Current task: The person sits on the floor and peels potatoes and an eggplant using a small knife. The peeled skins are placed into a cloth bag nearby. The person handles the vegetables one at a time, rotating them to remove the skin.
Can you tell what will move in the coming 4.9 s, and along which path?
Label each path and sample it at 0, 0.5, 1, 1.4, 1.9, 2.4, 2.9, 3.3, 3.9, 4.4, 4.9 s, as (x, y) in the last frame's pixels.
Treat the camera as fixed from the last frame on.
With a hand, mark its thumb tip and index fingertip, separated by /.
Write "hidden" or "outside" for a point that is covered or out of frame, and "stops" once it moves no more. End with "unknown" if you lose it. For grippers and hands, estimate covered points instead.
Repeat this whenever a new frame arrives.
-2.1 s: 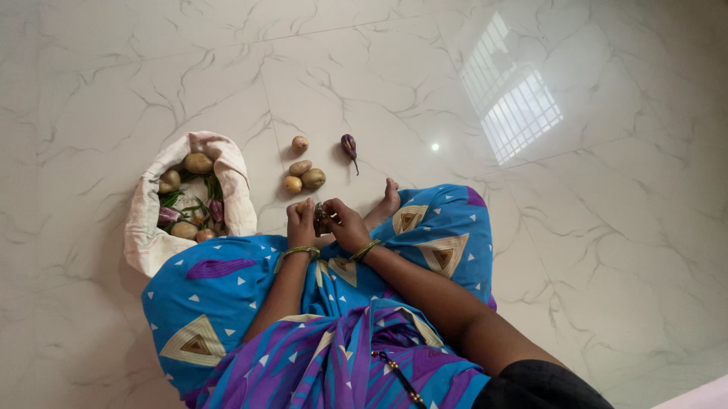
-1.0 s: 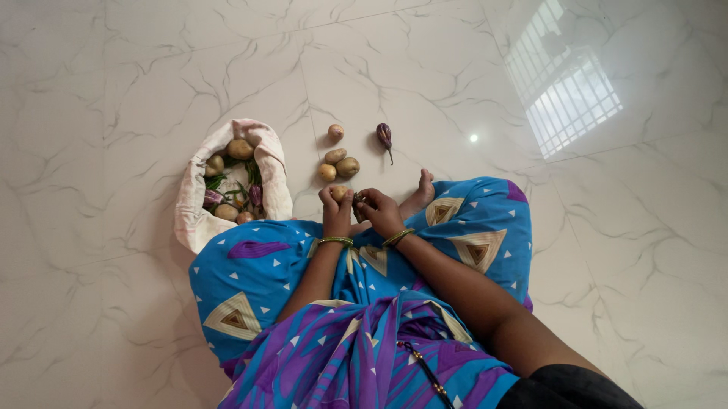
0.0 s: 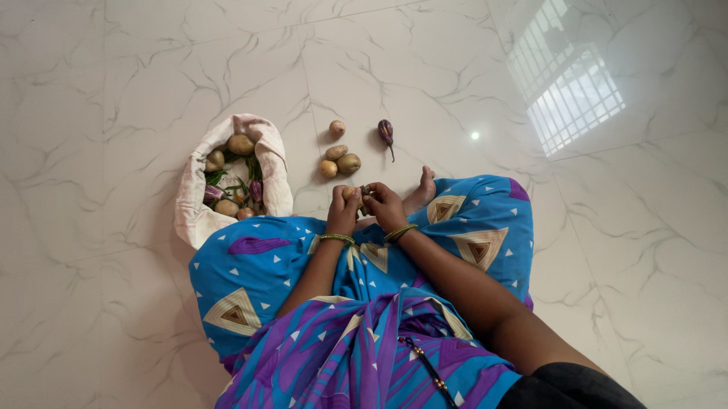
left hand: (358, 192)/(352, 194) (351, 190)/(348, 192) (349, 190)/(343, 190) (342, 187)/(335, 190) (341, 188)/(341, 196) (339, 187)/(341, 193) (354, 192)/(345, 196) (348, 186)/(347, 198) (346, 187)/(352, 205) (340, 186)/(349, 201) (340, 183)/(348, 201)
right hand: (365, 197)/(364, 190) (363, 199)/(363, 192) (358, 203)/(359, 195) (357, 203)/(358, 194) (358, 201)/(359, 193) (357, 204)/(358, 195) (358, 199)/(357, 192) (358, 202)/(358, 193) stops

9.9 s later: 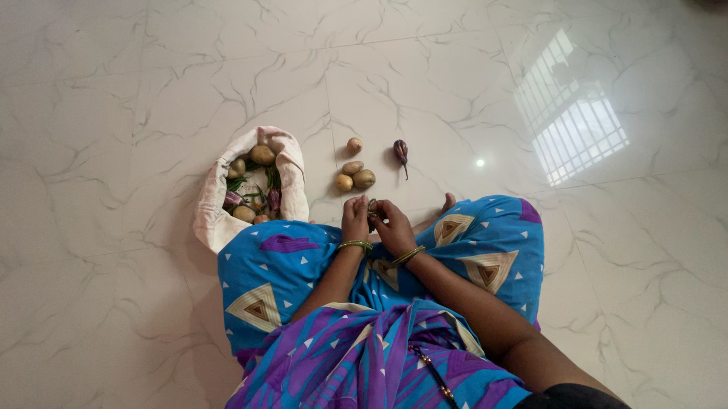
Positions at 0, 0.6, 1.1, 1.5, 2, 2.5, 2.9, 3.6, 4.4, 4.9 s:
small dark metal peeler: (373, 211) (370, 213) (374, 215) (379, 211) (379, 209) (378, 208) (374, 209) (375, 209) (386, 202) (384, 203)
left hand: (364, 197)/(363, 201) (355, 201)/(357, 206) (367, 203)/(362, 207) (376, 208)/(366, 204) (376, 218)/(365, 197) (375, 218)/(363, 196) (373, 219)/(361, 196) (372, 217)/(360, 193) (380, 216)/(374, 202) (373, 208)/(370, 200)
right hand: (371, 217)/(373, 208) (373, 216)/(375, 209) (375, 216)/(376, 207) (380, 209)/(381, 204) (381, 209)/(381, 206) (381, 208)/(382, 203) (377, 212)/(379, 205) (377, 212)/(380, 206) (388, 205)/(389, 197) (387, 207)/(386, 199)

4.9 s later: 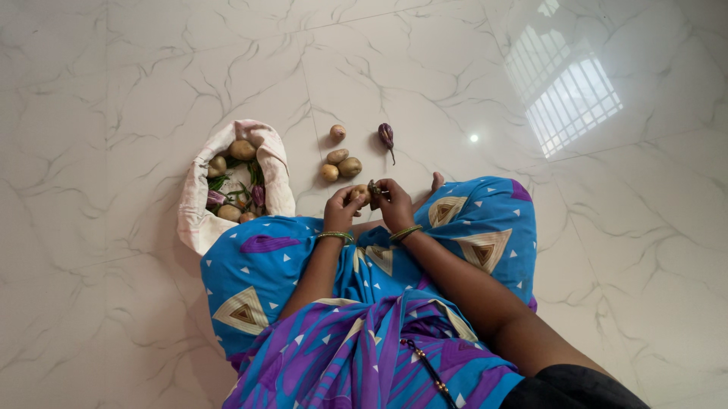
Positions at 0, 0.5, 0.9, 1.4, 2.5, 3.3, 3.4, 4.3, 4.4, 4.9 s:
left hand: (363, 196)/(360, 189) (358, 191)/(363, 193) (358, 194)/(360, 189) (370, 199)/(356, 186) (375, 205)/(371, 193) (372, 202)/(365, 190) (365, 197)/(355, 186) (368, 206)/(361, 191) (370, 206)/(363, 192) (363, 197)/(357, 188)

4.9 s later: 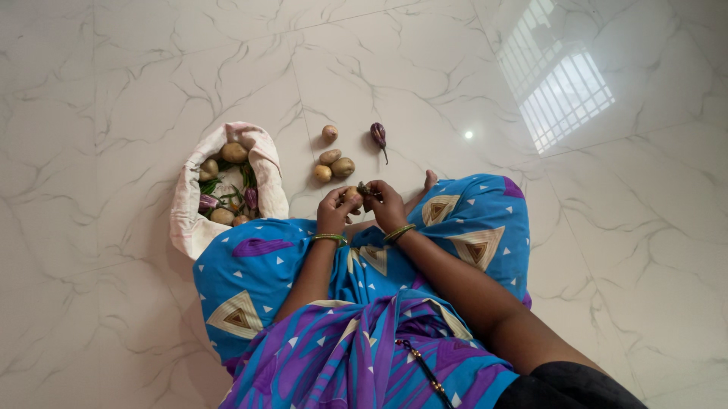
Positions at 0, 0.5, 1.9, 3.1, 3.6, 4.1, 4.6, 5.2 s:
brown potato: (353, 197) (346, 195) (349, 202) (351, 209) (352, 208) (352, 210) (351, 209) (346, 211)
small dark metal peeler: (363, 191) (361, 195) (358, 196) (356, 199) (358, 200) (357, 201) (357, 200) (351, 205)
left hand: (357, 198)/(352, 189) (352, 193)/(344, 189) (338, 189)/(347, 195) (345, 190)/(348, 200) (349, 191)/(350, 201) (348, 192)/(348, 201) (346, 192)/(347, 202) (340, 191)/(339, 200)
right hand: (368, 198)/(366, 189) (364, 203)/(364, 195) (362, 202)/(361, 194) (361, 204)/(358, 196) (361, 204)/(359, 196) (361, 205)/(358, 197) (360, 205)/(358, 197) (357, 211)/(355, 202)

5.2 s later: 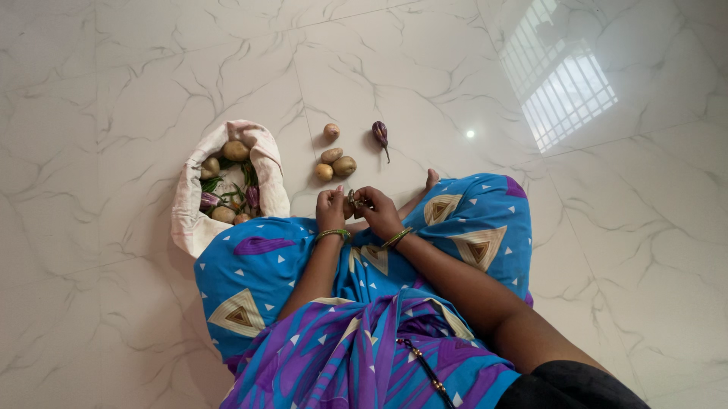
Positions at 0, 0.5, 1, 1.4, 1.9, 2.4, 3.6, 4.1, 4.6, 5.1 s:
left hand: (341, 187)/(340, 196) (342, 186)/(343, 195) (331, 182)/(344, 200) (329, 182)/(338, 194) (339, 186)/(347, 201) (331, 183)/(342, 201) (325, 179)/(342, 197) (322, 177)/(339, 189) (322, 178)/(337, 190) (338, 179)/(350, 195)

